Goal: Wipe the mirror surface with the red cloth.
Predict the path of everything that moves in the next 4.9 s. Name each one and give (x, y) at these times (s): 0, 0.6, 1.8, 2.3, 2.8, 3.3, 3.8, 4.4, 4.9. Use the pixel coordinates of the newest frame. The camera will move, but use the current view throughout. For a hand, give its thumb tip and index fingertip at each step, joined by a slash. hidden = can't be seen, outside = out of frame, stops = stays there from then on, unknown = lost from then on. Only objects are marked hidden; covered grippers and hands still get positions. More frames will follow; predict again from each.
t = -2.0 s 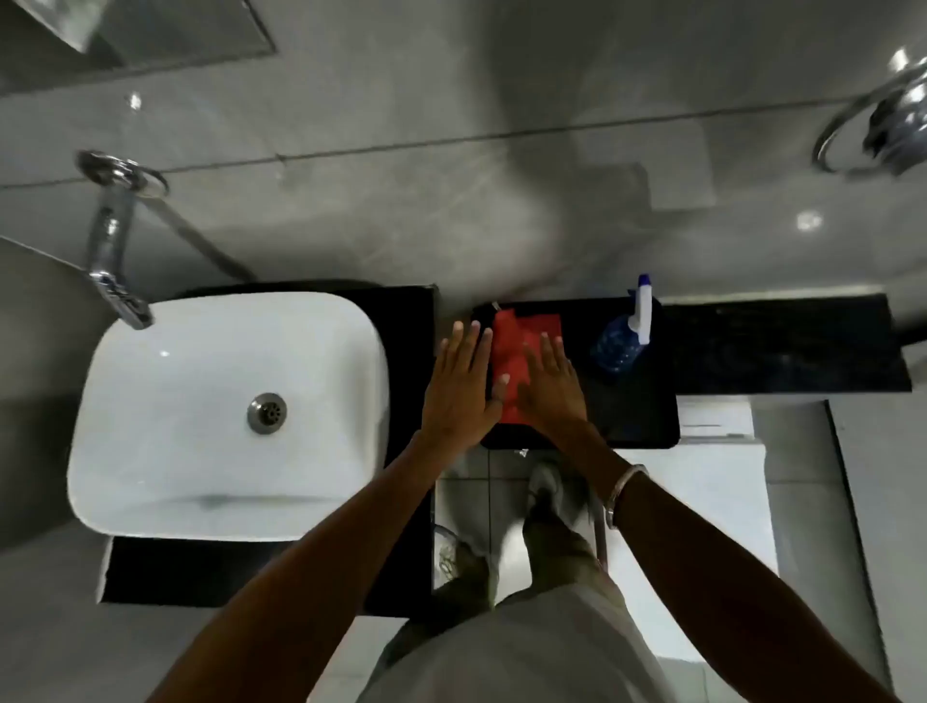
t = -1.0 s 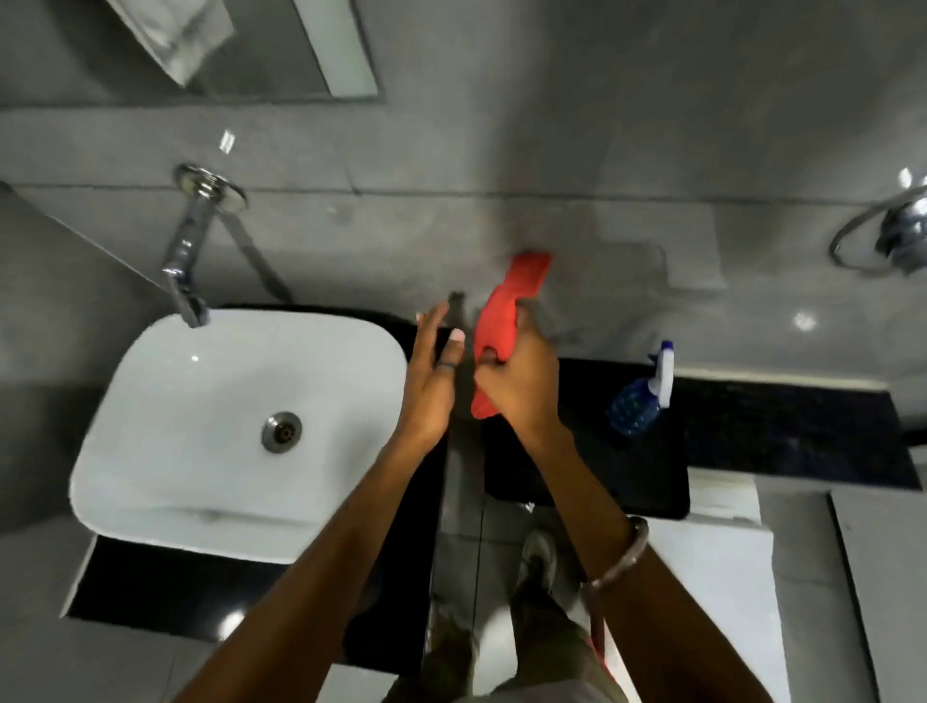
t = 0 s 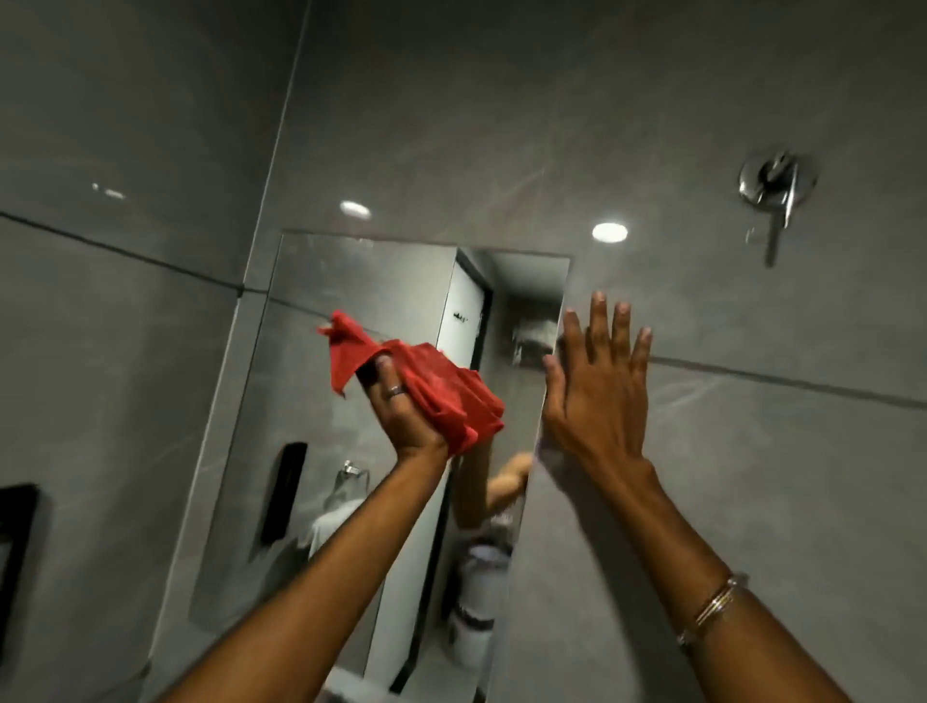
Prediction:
red cloth: (427, 384) (512, 305) (527, 319) (524, 359) (522, 334) (472, 552) (449, 685) (517, 364) (491, 284)
left hand: (389, 348)/(421, 345) (558, 319)/(543, 261) (567, 328)/(538, 266) (558, 365)/(528, 305) (558, 339)/(532, 284) (510, 576)/(488, 514) outside/(463, 650) (553, 370)/(527, 315) (515, 289)/(496, 231)
right hand: (547, 359)/(575, 306) (593, 326)/(615, 275) (592, 342)/(618, 292) (593, 395)/(607, 342) (572, 429)/(593, 376) (538, 539)/(553, 487) (539, 567)/(550, 516) (585, 348)/(598, 298) (562, 263)/(560, 222)

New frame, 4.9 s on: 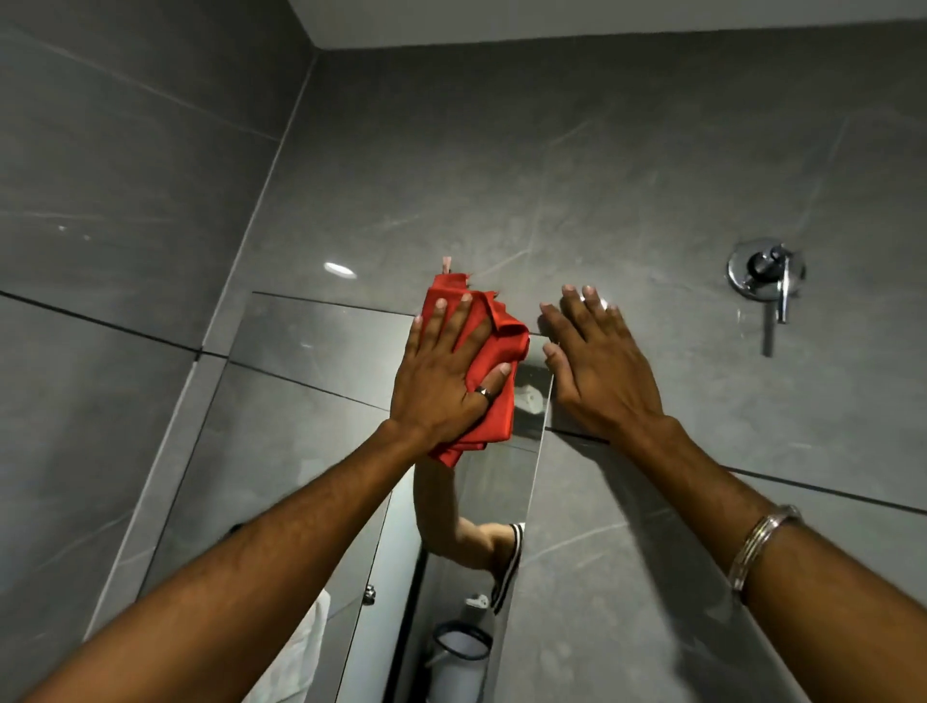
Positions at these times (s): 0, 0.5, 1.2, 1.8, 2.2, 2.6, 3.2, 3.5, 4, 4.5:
red cloth: (475, 362) (369, 353) (278, 351) (226, 478) (189, 593) outside outside (451, 660) (517, 370) outside
left hand: (501, 370)/(482, 307) (392, 349)/(365, 293) (298, 336)/(270, 287) (250, 481)/(215, 431) (217, 583)/(170, 540) (167, 700)/(112, 657) outside (503, 675)/(462, 593) (550, 372)/(528, 321) (477, 688)/(483, 660)
right hand: (552, 345)/(550, 302) (439, 301)/(433, 262) (333, 300)/(341, 265) (281, 462)/(289, 404) (228, 623)/(240, 547) outside/(256, 645) outside/(447, 672) (536, 656)/(545, 568) (566, 482)/(585, 416) outside

